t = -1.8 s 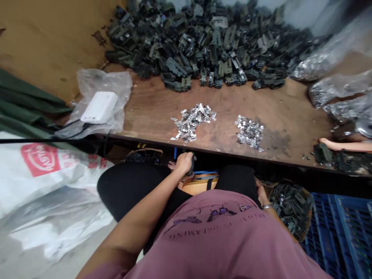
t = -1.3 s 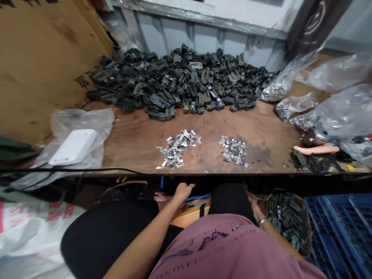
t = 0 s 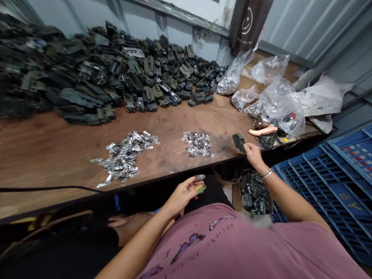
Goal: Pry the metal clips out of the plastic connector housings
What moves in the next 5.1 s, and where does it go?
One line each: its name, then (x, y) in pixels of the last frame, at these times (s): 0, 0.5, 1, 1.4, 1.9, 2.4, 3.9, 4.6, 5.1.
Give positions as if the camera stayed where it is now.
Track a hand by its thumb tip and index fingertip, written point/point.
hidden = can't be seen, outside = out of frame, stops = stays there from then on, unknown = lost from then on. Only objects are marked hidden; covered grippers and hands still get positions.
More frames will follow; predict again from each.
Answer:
dark green plastic connector housing: (239, 143) (190, 181) (185, 183) (182, 188) (177, 189) (179, 185) (175, 196) (177, 198) (173, 211)
left hand: (204, 186)/(203, 180) (198, 184)/(193, 181) (193, 190)/(187, 181) (191, 197)/(183, 187) (188, 194)/(177, 189) (189, 191)/(179, 185) (186, 200)/(177, 191) (184, 212)/(180, 190) (177, 201)/(183, 201)
right hand: (244, 145)/(242, 150) (236, 152)/(233, 152) (243, 146)/(246, 147) (240, 147)/(242, 147) (218, 154)/(217, 153) (209, 164)/(210, 165) (187, 188)/(186, 187) (189, 188)/(186, 183) (190, 198)/(185, 199)

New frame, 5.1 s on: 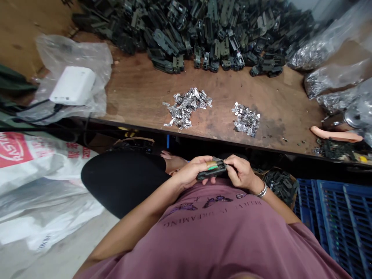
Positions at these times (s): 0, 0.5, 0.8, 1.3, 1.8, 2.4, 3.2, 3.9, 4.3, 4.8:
dark green plastic connector housing: (212, 170) (213, 164) (215, 160) (215, 161) (203, 160) (193, 161) (197, 152) (197, 158) (190, 164) (195, 164)
left hand: (218, 164)/(221, 166) (217, 162)/(221, 154) (221, 155)/(221, 152) (223, 155)/(220, 152) (209, 151)/(208, 150) (199, 154)/(199, 149) (204, 159)/(203, 147) (209, 163)/(203, 155) (193, 151)/(196, 152) (203, 151)/(200, 155)
right hand: (227, 167)/(222, 166) (244, 154)/(241, 147) (289, 140)/(289, 135) (262, 136)/(259, 134) (238, 130)/(235, 127) (211, 104)/(208, 104) (203, 150)/(203, 151) (209, 155)/(203, 148) (208, 163)/(203, 162) (208, 164)/(204, 162)

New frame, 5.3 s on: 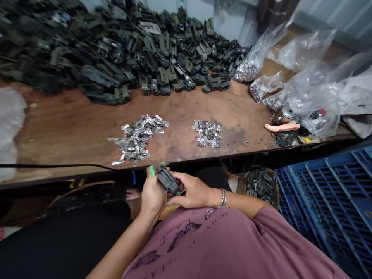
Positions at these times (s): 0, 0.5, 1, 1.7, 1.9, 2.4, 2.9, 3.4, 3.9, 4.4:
dark green plastic connector housing: (168, 181) (189, 190) (186, 185) (177, 183) (173, 187) (173, 189) stops
right hand: (167, 206)/(167, 178) (202, 188)/(195, 176) (249, 142)/(249, 142) (213, 163)/(211, 165) (186, 180)/(181, 184) (186, 183)/(185, 189) (187, 187)/(187, 190) (188, 186)/(187, 190) (185, 181)/(186, 184) (185, 184)/(186, 188)

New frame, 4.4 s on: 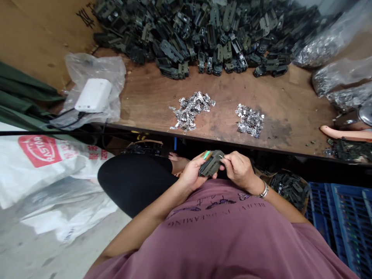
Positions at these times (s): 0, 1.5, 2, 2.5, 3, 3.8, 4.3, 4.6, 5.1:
dark green plastic connector housing: (212, 164) (214, 166) (215, 162) (216, 164) (213, 169) (220, 166) (218, 163) (220, 163) (219, 167)
left hand: (211, 160)/(214, 155) (219, 162)/(216, 162) (221, 167)/(219, 160) (225, 173)/(222, 157) (214, 163)/(224, 163) (226, 174)/(220, 169) (225, 166)/(219, 164) (228, 168)/(221, 165) (226, 171)/(220, 168)
right hand: (224, 160)/(223, 164) (223, 163)/(223, 169) (226, 163)/(225, 169) (225, 164)/(228, 172) (231, 159)/(229, 162) (223, 168)/(220, 164) (319, 148)/(314, 145) (315, 145)/(314, 141) (317, 142)/(313, 142)

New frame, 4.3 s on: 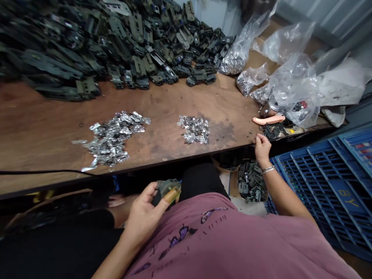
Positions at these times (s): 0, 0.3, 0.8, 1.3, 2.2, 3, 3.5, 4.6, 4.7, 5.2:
dark green plastic connector housing: (167, 190) (170, 190) (170, 194) (174, 197) (193, 209) (195, 213) (188, 206) (182, 206) stops
left hand: (176, 191)/(170, 190) (179, 191)/(173, 190) (180, 195)/(173, 193) (186, 197)/(177, 194) (195, 223)/(180, 219) (198, 220)/(182, 223) (193, 215)/(177, 216) (193, 210)/(178, 210) (193, 209)/(177, 210) (195, 213)/(179, 211)
right hand: (256, 137)/(253, 135) (254, 134)/(253, 131) (254, 132)/(252, 132) (233, 136)/(234, 142) (187, 203)/(195, 204) (188, 211)/(199, 207) (190, 192)/(186, 198) (248, 136)/(249, 134) (247, 135)/(247, 136) (184, 180)/(182, 182)

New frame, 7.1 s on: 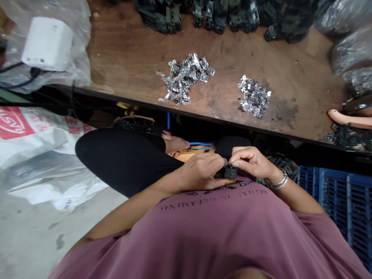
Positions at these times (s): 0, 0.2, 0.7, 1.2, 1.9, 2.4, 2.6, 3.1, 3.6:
right hand: (232, 164)/(230, 169) (231, 165)/(228, 169) (232, 163)/(227, 164) (229, 160)/(232, 163) (229, 161)/(234, 164) (231, 166)/(238, 168) (231, 166)/(237, 170) (230, 168)/(237, 172) (230, 167)/(235, 173)

